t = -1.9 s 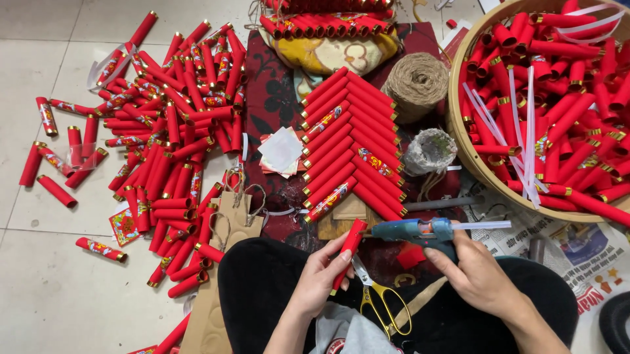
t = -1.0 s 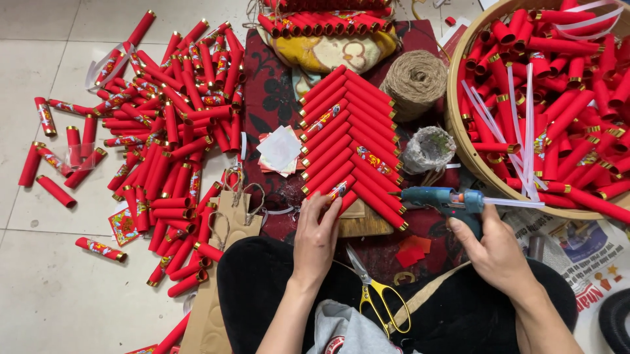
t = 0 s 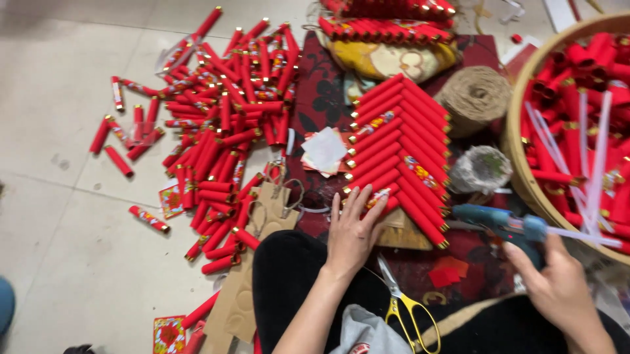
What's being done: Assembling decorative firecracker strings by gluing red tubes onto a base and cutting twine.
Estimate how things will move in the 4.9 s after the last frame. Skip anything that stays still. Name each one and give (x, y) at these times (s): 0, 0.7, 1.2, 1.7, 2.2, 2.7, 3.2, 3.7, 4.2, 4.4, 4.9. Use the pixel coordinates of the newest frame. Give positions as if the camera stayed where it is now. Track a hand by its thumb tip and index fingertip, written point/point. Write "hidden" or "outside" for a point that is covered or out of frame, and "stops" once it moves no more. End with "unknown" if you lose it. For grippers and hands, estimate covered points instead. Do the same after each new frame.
blue hot glue gun: (504, 225) (514, 222) (516, 219) (479, 236) (464, 243) (490, 223) (505, 165) stops
red tube with gold end: hidden hidden (337, 233) (399, 254) (405, 258) (408, 258) (416, 243) (437, 247) (413, 226) (410, 222) (407, 218)
left hand: (383, 223)/(386, 197) (221, 189)/(229, 189) (339, 216)/(347, 223) (397, 255)/(395, 237) (403, 259)/(401, 239) (405, 259)/(406, 241) (410, 243)/(420, 229) (379, 233)/(383, 217) (380, 218)/(387, 203) stops
right hand: (513, 251)/(525, 236) (511, 235)/(514, 235) (516, 237)/(516, 222) (501, 257)/(492, 240) (487, 263)/(482, 255) (507, 246)/(510, 236) (504, 186)/(516, 169) (435, 263)/(441, 244) (422, 246)/(420, 232) (415, 240)/(415, 224) (405, 230)/(404, 213)

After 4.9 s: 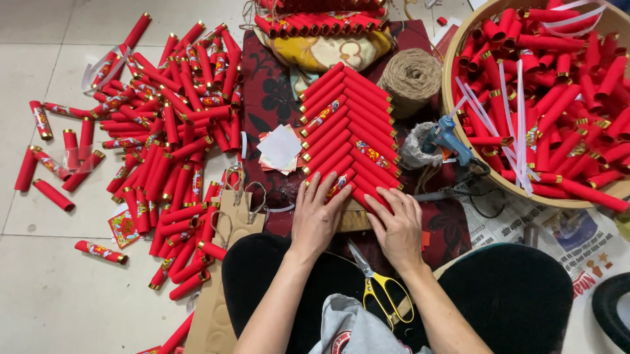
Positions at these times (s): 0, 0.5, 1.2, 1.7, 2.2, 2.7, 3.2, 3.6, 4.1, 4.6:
blue hot glue gun: (450, 140) (450, 140) (450, 140) (450, 140) (450, 140) (450, 140) (446, 136) (514, 100) (488, 105) (478, 115)
white-backed paper squares: (280, 147) (280, 147) (280, 147) (280, 147) (280, 147) (282, 144) (260, 127) (251, 113) (242, 139) (259, 145)
left hand: (342, 204)/(352, 189) (299, 185)/(298, 164) (348, 203)/(351, 183) (354, 211)/(354, 190) (316, 172)/(316, 159) (274, 146)/(258, 138) (250, 134)/(249, 140) (240, 121)/(229, 111) (232, 146)/(233, 144) (243, 129)/(232, 114)
right hand: (368, 214)/(365, 198) (406, 197)/(405, 180) (364, 203)/(364, 178) (363, 195)/(362, 170) (366, 189)/(365, 155) (452, 125)/(470, 127) (440, 143)/(453, 132) (501, 118)/(500, 126) (477, 121)/(479, 123) (471, 129)/(468, 126)

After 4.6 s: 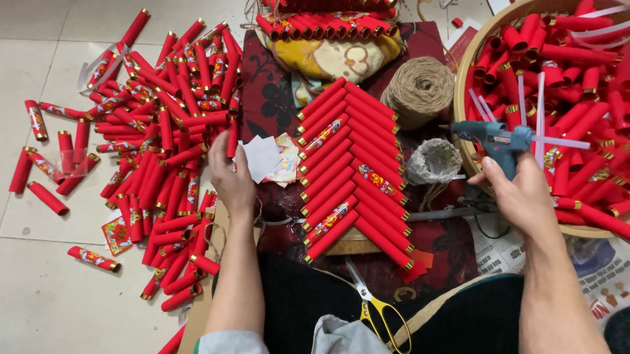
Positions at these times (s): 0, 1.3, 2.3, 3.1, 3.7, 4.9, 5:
blue hot glue gun: (494, 139) (408, 237) (393, 224) (373, 218) (487, 163) (463, 157) (463, 157)
left hand: (237, 148)/(226, 132) (354, 262)/(372, 238) (334, 257)/(335, 235) (325, 257)/(334, 235) (337, 238)/(339, 219) (349, 231)/(341, 193) (348, 231)/(342, 194)
right hand: (486, 160)/(483, 155) (410, 256)/(409, 231) (399, 245)/(412, 244) (378, 237)/(397, 236) (482, 181)/(493, 178) (409, 205)/(394, 194) (388, 205)/(372, 188)

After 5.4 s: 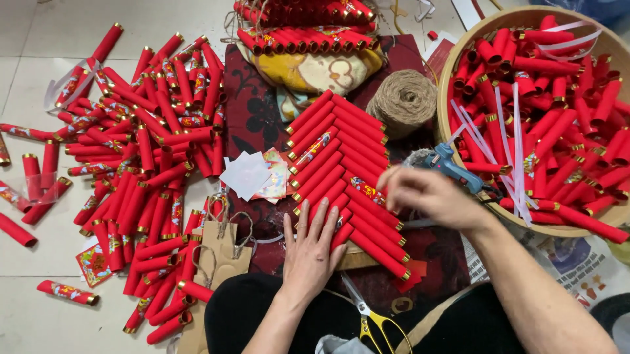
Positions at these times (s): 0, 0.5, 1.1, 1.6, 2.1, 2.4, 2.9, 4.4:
left hand: (344, 243)/(335, 206) (344, 243)/(336, 206) (340, 243)/(332, 207) (340, 244)/(332, 207) (397, 281)/(380, 236) outside/(475, 318) (261, 268)/(265, 244) (263, 172)/(265, 159)
right hand: (400, 190)/(400, 198) (354, 171)/(361, 163) (394, 156)/(395, 168) (408, 201)/(400, 177) outside outside/(420, 350) (546, 291)/(550, 249) (466, 43)/(445, 12)

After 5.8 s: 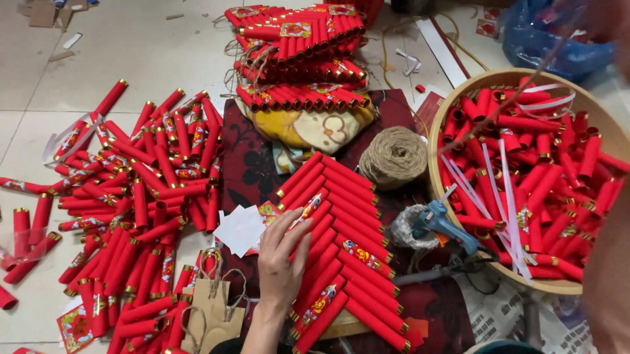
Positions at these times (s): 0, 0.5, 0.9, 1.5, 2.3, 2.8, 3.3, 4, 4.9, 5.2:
piece of jute twine: hidden (362, 214) (365, 213) (342, 220) (366, 249) (363, 239) (382, 258) (415, 227) (364, 178) (332, 175)
left hand: (310, 238)/(312, 221) (363, 217)/(368, 213) (347, 214)/(354, 204) (315, 193)/(327, 183) (339, 240)/(337, 235) (321, 239)/(320, 227) (338, 252)/(339, 231) (411, 230)/(411, 219) (365, 175)/(370, 169) (326, 168)/(335, 167)

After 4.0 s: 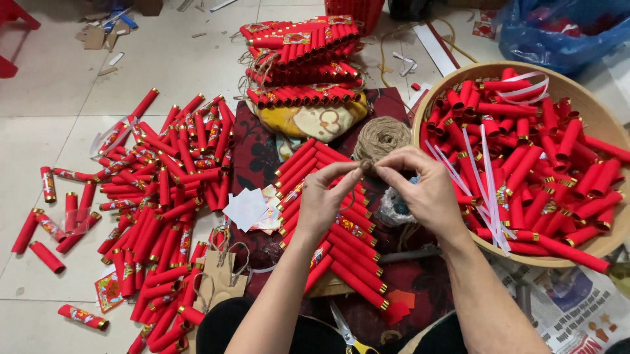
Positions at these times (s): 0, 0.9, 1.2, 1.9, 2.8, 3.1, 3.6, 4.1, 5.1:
blue hot glue gun: (424, 201) (424, 201) (424, 201) (424, 201) (424, 201) (424, 201) (424, 201) (424, 201) (407, 241)
gold-handled scissors: (351, 342) (351, 342) (352, 340) (367, 197) (340, 218) (366, 254) (356, 294) outside (344, 351)
piece of jute twine: (365, 169) (323, 130) (299, 128) (278, 141) (277, 167) (288, 214) (316, 260) (306, 320) (327, 316)
left hand: (363, 173)/(365, 165) (322, 126)/(328, 124) (293, 121)/(302, 123) (265, 133)/(268, 127) (268, 164)/(274, 158) (283, 204)/(290, 201) (328, 255)/(334, 244) (304, 309)/(311, 296) (326, 307)/(325, 304)
right hand: (376, 171)/(375, 164) (359, 329)/(363, 324) outside/(349, 335) (392, 201)/(355, 199) (381, 219)/(311, 216) (393, 261)/(334, 255) (386, 303)/(329, 297) outside/(375, 347) (409, 263)/(411, 250)

